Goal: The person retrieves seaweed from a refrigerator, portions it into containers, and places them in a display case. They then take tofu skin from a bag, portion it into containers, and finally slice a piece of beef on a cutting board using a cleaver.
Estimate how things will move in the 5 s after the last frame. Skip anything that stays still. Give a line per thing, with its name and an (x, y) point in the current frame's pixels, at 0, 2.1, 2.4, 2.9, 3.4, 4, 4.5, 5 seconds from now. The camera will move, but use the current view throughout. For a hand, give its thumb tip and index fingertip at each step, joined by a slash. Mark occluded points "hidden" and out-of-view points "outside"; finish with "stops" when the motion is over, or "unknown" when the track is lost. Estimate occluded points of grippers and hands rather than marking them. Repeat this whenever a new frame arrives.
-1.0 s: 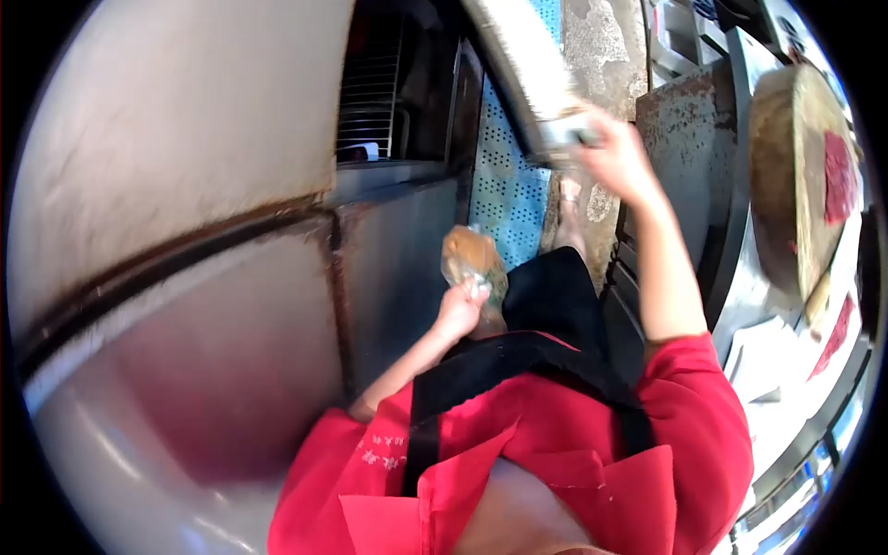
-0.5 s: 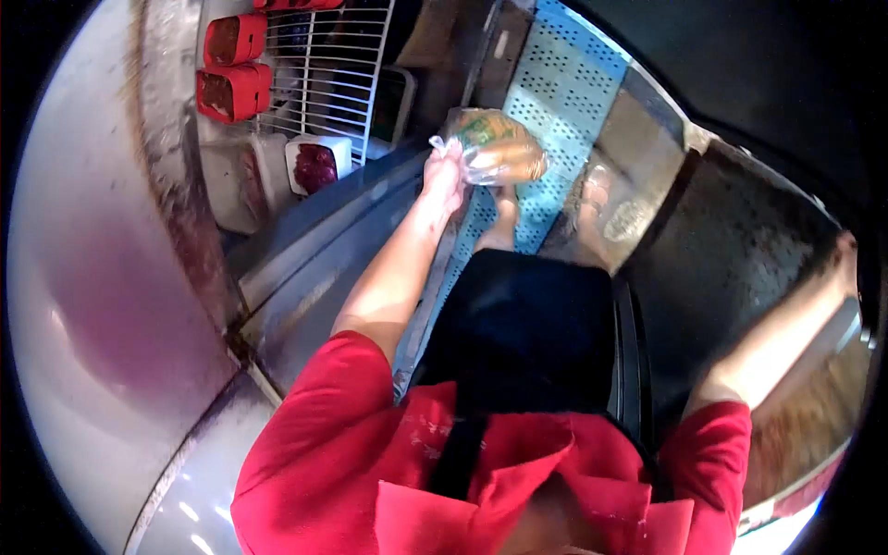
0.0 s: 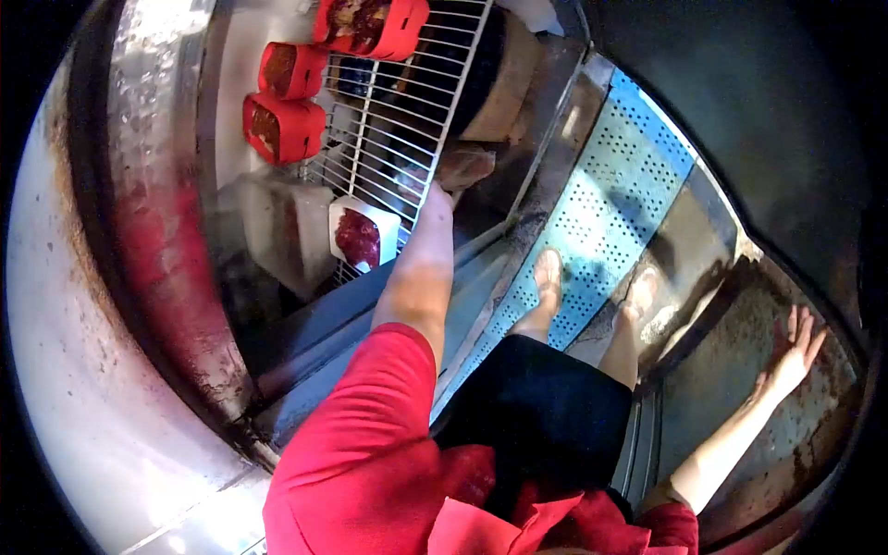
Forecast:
small white container of dark red food: (361, 236) (361, 236) (354, 237) (356, 229) (338, 168) (347, 202) (334, 218) hidden
left hand: (433, 149)/(439, 144) (342, 164)/(323, 171) (347, 199)/(329, 200) (390, 193)/(376, 182) (371, 163)/(368, 157) (378, 174)/(372, 161) (449, 207)/(438, 187) unknown
right hand: (810, 324)/(819, 327) (553, 388)/(558, 383) (558, 382)/(561, 378) (571, 383)/(572, 381) (602, 386)/(604, 380) (607, 415)/(607, 408) (590, 467)/(589, 459) outside

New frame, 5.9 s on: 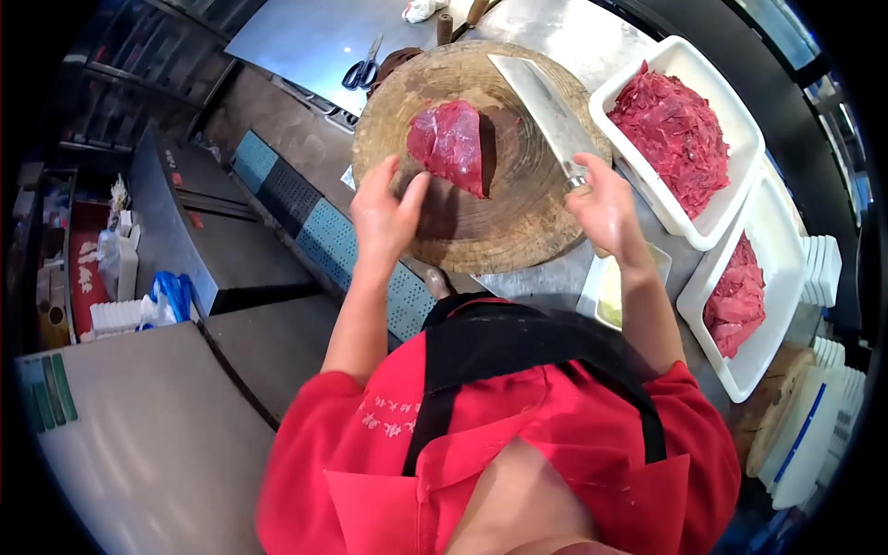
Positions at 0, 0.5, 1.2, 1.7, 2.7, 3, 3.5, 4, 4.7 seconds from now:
cleaver with wooden handle: (544, 111) (543, 115) (579, 171) (485, 168) (530, 166) (508, 166) (523, 177) stops
chunk of raw beef: (448, 144) (448, 180) (463, 173) (450, 177) (435, 177) (433, 176) (439, 171) (441, 176) (429, 165)
left hand: (423, 181)/(396, 159) (425, 194)/(449, 139) (461, 209)/(467, 161) (454, 209)/(462, 176) (430, 152)/(443, 130) (414, 146)/(415, 122) (414, 185)/(415, 145) (407, 183)/(429, 146) (400, 184)/(408, 134)
right hand: (573, 197)/(576, 166) (527, 196)/(541, 167) (566, 237)/(568, 240) (562, 267)/(561, 241) (558, 251)/(560, 247) (540, 252)/(544, 246) (541, 258)/(551, 261) (541, 257)/(548, 258) (534, 259)/(537, 257)

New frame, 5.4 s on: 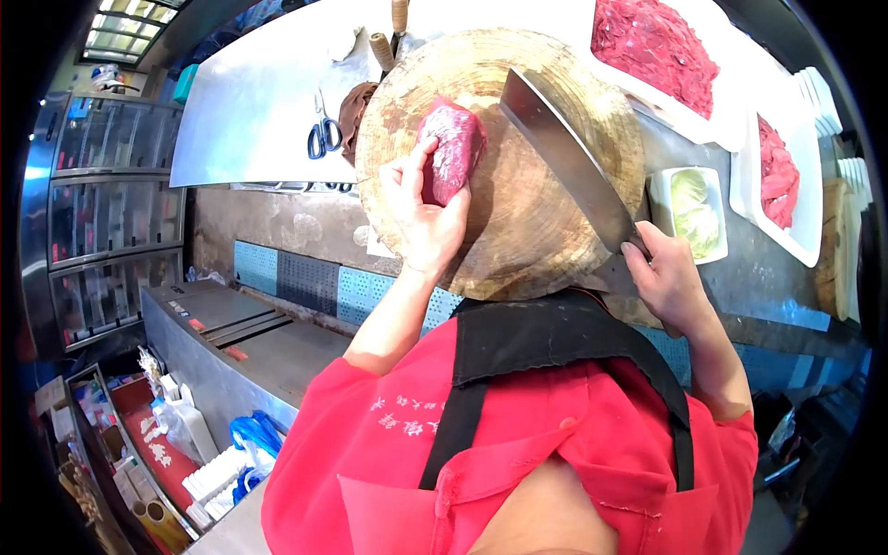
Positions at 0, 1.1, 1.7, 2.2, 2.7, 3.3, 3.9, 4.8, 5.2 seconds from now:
cleaver with wooden handle: (569, 160) (569, 162) (561, 158) (553, 159) (553, 158) (508, 138) (499, 145) (529, 125) (527, 126)
chunk of raw beef: (451, 148) (504, 174) (503, 175) (514, 182) (518, 186) (500, 197) (506, 199) (545, 179) (543, 173)
left hand: (457, 187)/(428, 140) (506, 193)/(474, 133) (507, 176)/(481, 133) (511, 167)/(478, 136) (510, 165)/(483, 136) (509, 177)/(478, 152) (510, 179)/(476, 150) (540, 147)/(519, 122) (528, 139)/(512, 118)
right hand: (630, 247)/(642, 251) (627, 252)/(640, 255) (624, 253)/(634, 253) (624, 297)/(634, 292) (622, 300)/(634, 293) (588, 261)/(599, 249) (581, 259)/(589, 243) (585, 209)/(596, 210) (582, 210)/(584, 204)

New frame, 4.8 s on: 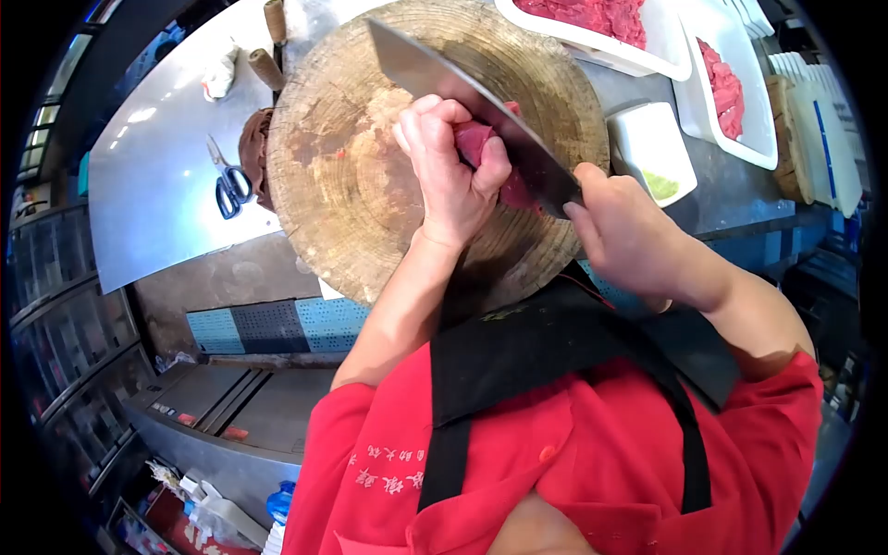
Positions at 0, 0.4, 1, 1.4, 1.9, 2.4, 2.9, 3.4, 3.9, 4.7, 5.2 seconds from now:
cleaver with wooden handle: (479, 114) (478, 117) (588, 233) (625, 210) (670, 177) (662, 179) (602, 142) stops
chunk of raw beef: (493, 160) (486, 152) (456, 134) (497, 106) (510, 106) (522, 122) (502, 173) (507, 198) (516, 194) (510, 179) (525, 200)
smaller triangular slab of beef: hidden hidden (456, 178) (427, 192) (371, 203) (339, 174) stops
left hand: (500, 138)/(468, 114) (481, 131)/(456, 111) (447, 177)/(408, 147) (419, 208)/(377, 167) (371, 120)/(330, 83) (511, 135)/(503, 96) (474, 192)/(455, 144) (477, 203)/(499, 176) (503, 153)/(509, 160) (465, 118)/(505, 124) (510, 193)/(516, 136)
right hand: (575, 203)/(584, 198) (572, 205)/(569, 195) (660, 307)/(670, 301) (693, 289)/(698, 285) (705, 270)/(696, 261) (694, 267)/(694, 272) (665, 229)/(676, 226) stops

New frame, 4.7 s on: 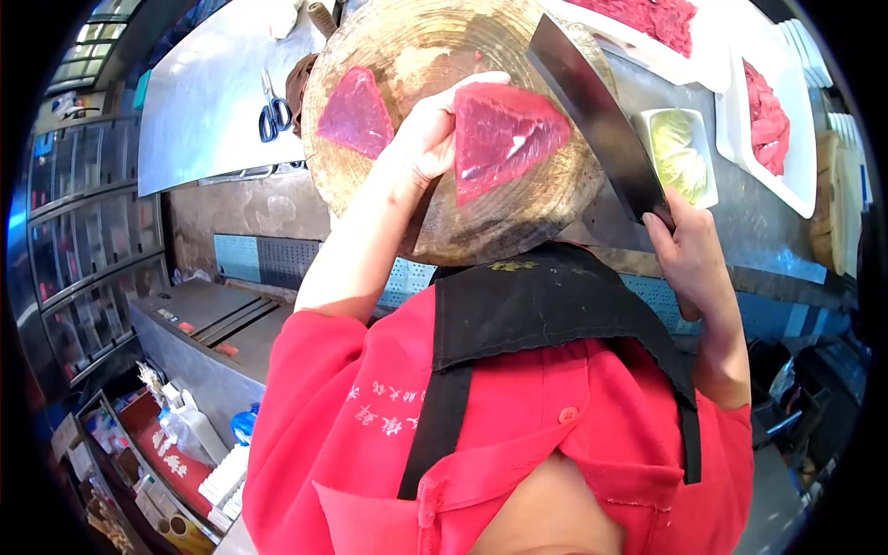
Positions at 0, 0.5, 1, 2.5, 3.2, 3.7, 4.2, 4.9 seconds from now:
cleaver with wooden handle: (597, 118) (601, 117) (601, 116) (517, 121) (493, 143) (512, 119) (520, 139) (448, 117)
chunk of raw beef: (502, 136) (510, 155) (513, 165) (492, 133) (470, 126) (491, 126) (480, 126) (474, 116)
thin slice of beef: hidden hidden hidden hidden hidden (574, 135) (547, 127) (508, 111)
left hand: (468, 75)/(503, 85) (492, 143)/(512, 97) (492, 147)/(511, 103) (516, 163)/(502, 124) (511, 165)/(506, 139) (507, 157)/(497, 122) (508, 165)/(501, 132) (500, 153)/(500, 122)
right hand: (652, 218)/(662, 215) (655, 219)/(666, 218) (655, 218)/(667, 217) (656, 185)/(656, 174) (631, 154)/(635, 146) (641, 165)/(639, 152) (666, 194)/(667, 184) (604, 158)/(594, 140)

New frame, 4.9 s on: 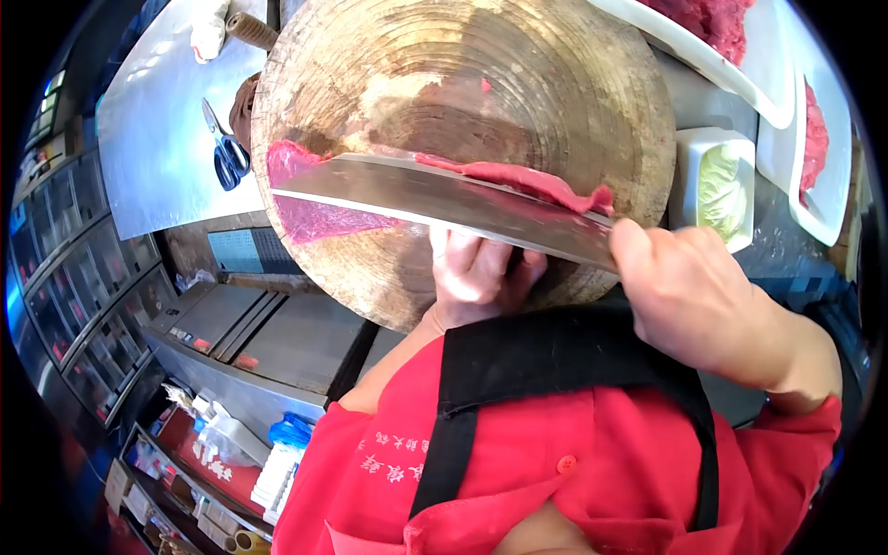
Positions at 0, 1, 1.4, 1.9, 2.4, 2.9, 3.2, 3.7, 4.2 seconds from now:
cleaver with wooden handle: (451, 205) (583, 144) (575, 233) (613, 207) (542, 249) (418, 211) (558, 157) (544, 257) (419, 204)
chunk of raw beef: (486, 187) (516, 217) (510, 211) (516, 213) (492, 199) (479, 192) (502, 214) (477, 200) (454, 185)
thin slice of beef: (534, 182) (558, 169) (560, 157) (583, 131) (571, 120) stops
left hand: (522, 238)/(525, 210) (528, 240)/(524, 222) (528, 240)/(527, 225) (528, 242)/(531, 229) (525, 254)/(521, 228) (526, 252)/(514, 222) (519, 234)/(521, 223) (492, 261)/(490, 228) (517, 232)/(515, 217)
right hand: (655, 283)/(650, 271) (696, 280)/(710, 273) (702, 322)/(704, 317) (711, 335)/(718, 333) (697, 330)/(702, 325) (588, 273)/(588, 263) (694, 289)/(703, 284) (697, 332)/(706, 329) (610, 276)/(604, 256)

